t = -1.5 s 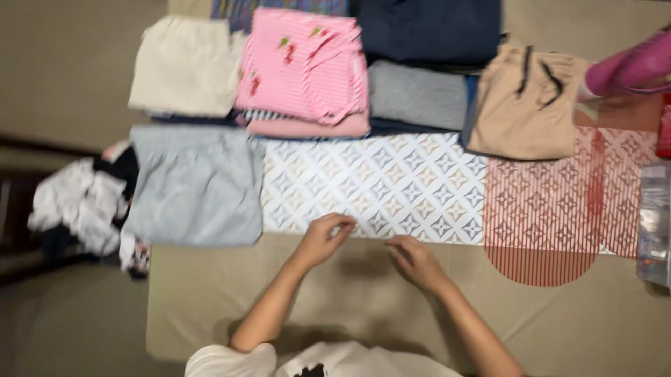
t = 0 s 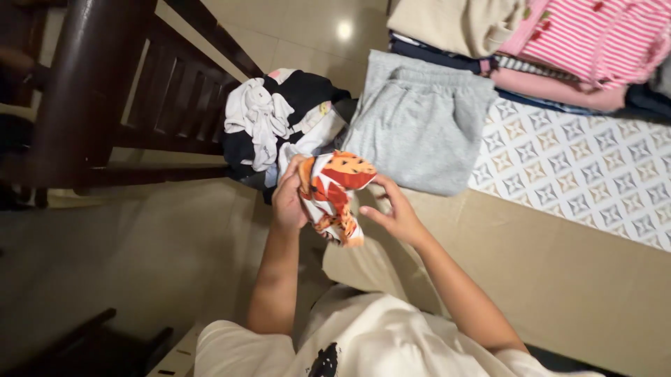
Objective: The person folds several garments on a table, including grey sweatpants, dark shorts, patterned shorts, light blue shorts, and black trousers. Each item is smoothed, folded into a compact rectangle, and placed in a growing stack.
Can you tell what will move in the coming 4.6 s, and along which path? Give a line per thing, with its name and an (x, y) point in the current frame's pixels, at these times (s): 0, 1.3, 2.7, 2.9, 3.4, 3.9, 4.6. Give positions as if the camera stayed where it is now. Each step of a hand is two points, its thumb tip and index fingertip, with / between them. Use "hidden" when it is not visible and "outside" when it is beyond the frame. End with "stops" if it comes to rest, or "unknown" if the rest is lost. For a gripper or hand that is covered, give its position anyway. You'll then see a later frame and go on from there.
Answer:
orange patterned shorts: (333, 191) (531, 328) (625, 303) outside (572, 241) (571, 256) outside
left hand: (299, 172)/(311, 164) (515, 290)/(509, 273) (558, 215)/(532, 202) (664, 185)/(629, 171) (494, 196)/(488, 200) (487, 203)/(478, 188) (542, 364)/(515, 348)
right hand: (367, 209)/(369, 183) (564, 314)/(571, 305) outside outside (553, 325)/(565, 323) (564, 351)/(570, 339) outside

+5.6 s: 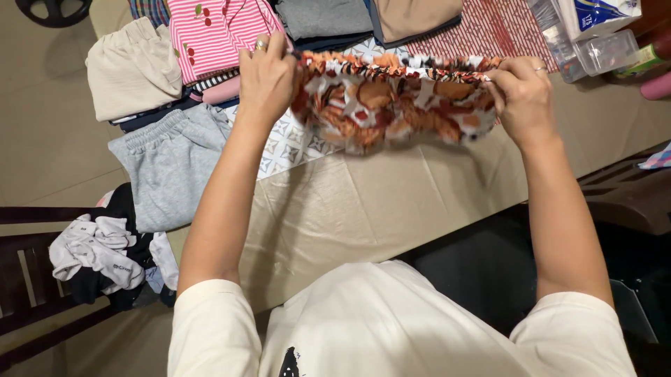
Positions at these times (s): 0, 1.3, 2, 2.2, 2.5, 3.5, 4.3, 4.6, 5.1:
orange patterned shorts: (393, 99) (376, 191) (394, 122) (392, 111) (372, 173) (372, 164) (242, 25) (246, 32) (242, 25)
left hand: (300, 68)/(290, 71) (355, 188)/(368, 182) (356, 115)/(357, 110) (353, 156)/(358, 150) (347, 217)/(361, 197) (352, 148)/(336, 148) (235, 18)/outside (238, 23)/(213, 1) (123, 186)/(117, 175)
right hand: (485, 83)/(485, 78) (407, 179)/(400, 167) (444, 129)/(445, 110) (437, 168)/(424, 149) (401, 223)/(391, 212) (388, 152)/(395, 150) (245, 8)/outside (251, 14)/outside (258, 159)/(247, 155)

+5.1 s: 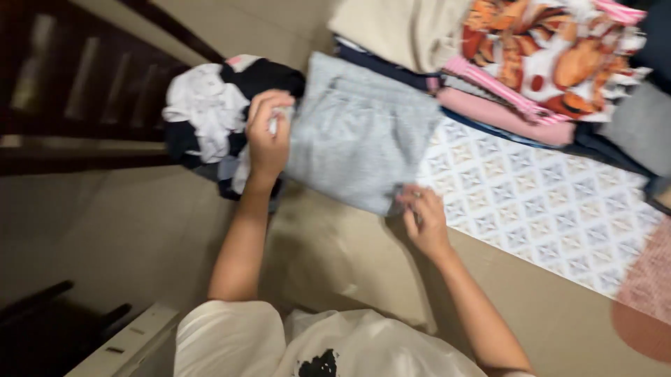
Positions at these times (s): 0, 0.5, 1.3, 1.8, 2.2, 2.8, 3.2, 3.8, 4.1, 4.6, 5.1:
light blue shorts: (226, 170) (226, 170) (226, 170) (226, 170) (226, 170) (226, 170) (298, 183) (291, 190) (285, 188) (273, 224) (293, 304)
white sock: (242, 171) (289, 147) (210, 94) (225, 88) stops
black sock with lettering: (231, 191) (231, 191) (231, 191) (254, 196) (252, 191) (185, 137) stops
left hand: (286, 119)/(292, 108) (290, 170)/(287, 155) (207, 125)/(188, 92) (292, 178)/(285, 156) (250, 194)/(238, 178) (245, 136)/(230, 116) (327, 176)/(325, 171) (283, 173)/(278, 172) (264, 173)/(265, 139) (262, 157)/(265, 129) (326, 337)/(364, 319)
right hand: (414, 208)/(410, 196) (355, 220)/(347, 215) (357, 214)/(348, 209) (352, 216)/(343, 211) (356, 216)/(347, 213) (359, 220)/(350, 215) (359, 224)/(351, 217) (300, 168)/(299, 166) (290, 179)/(289, 176) (268, 273)/(269, 271) outside

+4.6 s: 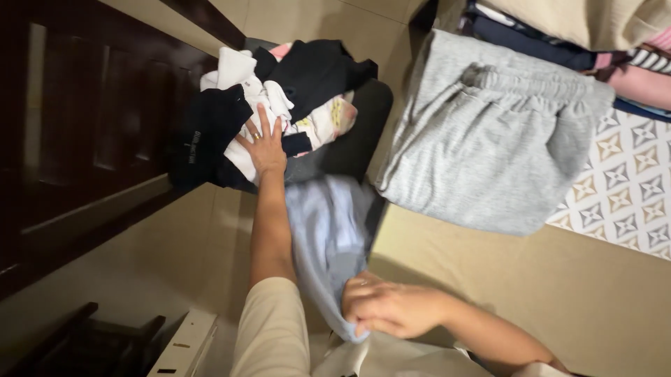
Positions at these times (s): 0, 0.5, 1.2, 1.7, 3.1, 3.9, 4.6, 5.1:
light blue shorts: (327, 246) outside outside outside outside outside outside outside
left hand: (278, 150)/(278, 116) outside/(476, 363) (535, 326)/(569, 312) (587, 363)/(633, 371) outside outside (539, 226)/(527, 216) (641, 376)/outside
right hand: (362, 330)/(362, 327) outside (545, 326)/(558, 307) (556, 340)/(582, 324) outside outside (513, 367)/(525, 362) outside

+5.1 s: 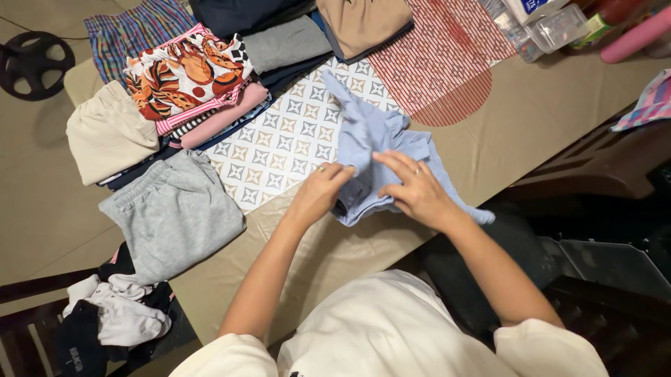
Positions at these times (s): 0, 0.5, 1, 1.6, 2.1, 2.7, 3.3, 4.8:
light blue shorts: (386, 157) (391, 187) (405, 160) (399, 160) (403, 145) (399, 175) (395, 167) (423, 179)
left hand: (332, 189)/(351, 170) (345, 213)/(334, 204) (353, 134)/(355, 135) (353, 123)/(370, 116) (356, 203)/(359, 195) (358, 116)/(347, 101) (353, 85)/(358, 88) (306, 157)/(312, 146)
right hand: (398, 203)/(387, 196) (433, 198)/(429, 185) (468, 157)/(464, 147) (456, 143)/(466, 129) (416, 224)/(405, 212) (382, 242)/(379, 225) (383, 246)/(379, 231) (534, 178)/(533, 159)

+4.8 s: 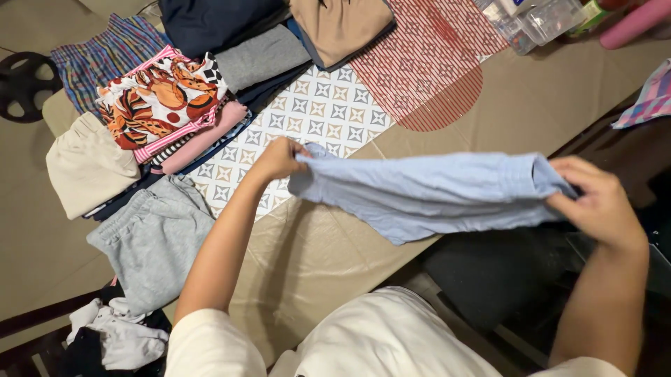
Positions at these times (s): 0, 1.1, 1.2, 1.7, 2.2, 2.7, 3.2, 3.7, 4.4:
light blue shorts: (425, 194) (374, 203) (373, 205) (381, 196) (381, 194) (375, 198) (394, 200) (390, 189) (393, 170)
left hand: (304, 170)/(309, 158) (294, 143)/(292, 136) (297, 143)/(296, 137) (303, 142)/(305, 148) (343, 154)/(342, 143) (308, 163)/(289, 164) (365, 168)/(365, 157) (358, 161)/(372, 171) (346, 160)/(340, 170)
right hand: (544, 195)/(543, 175) (396, 227)/(397, 222) (415, 169)/(416, 162) (429, 143)/(430, 142) (403, 157)/(400, 144) (393, 202)/(391, 184) (392, 281)/(377, 262) (388, 229)/(377, 217) (419, 169)/(425, 149)

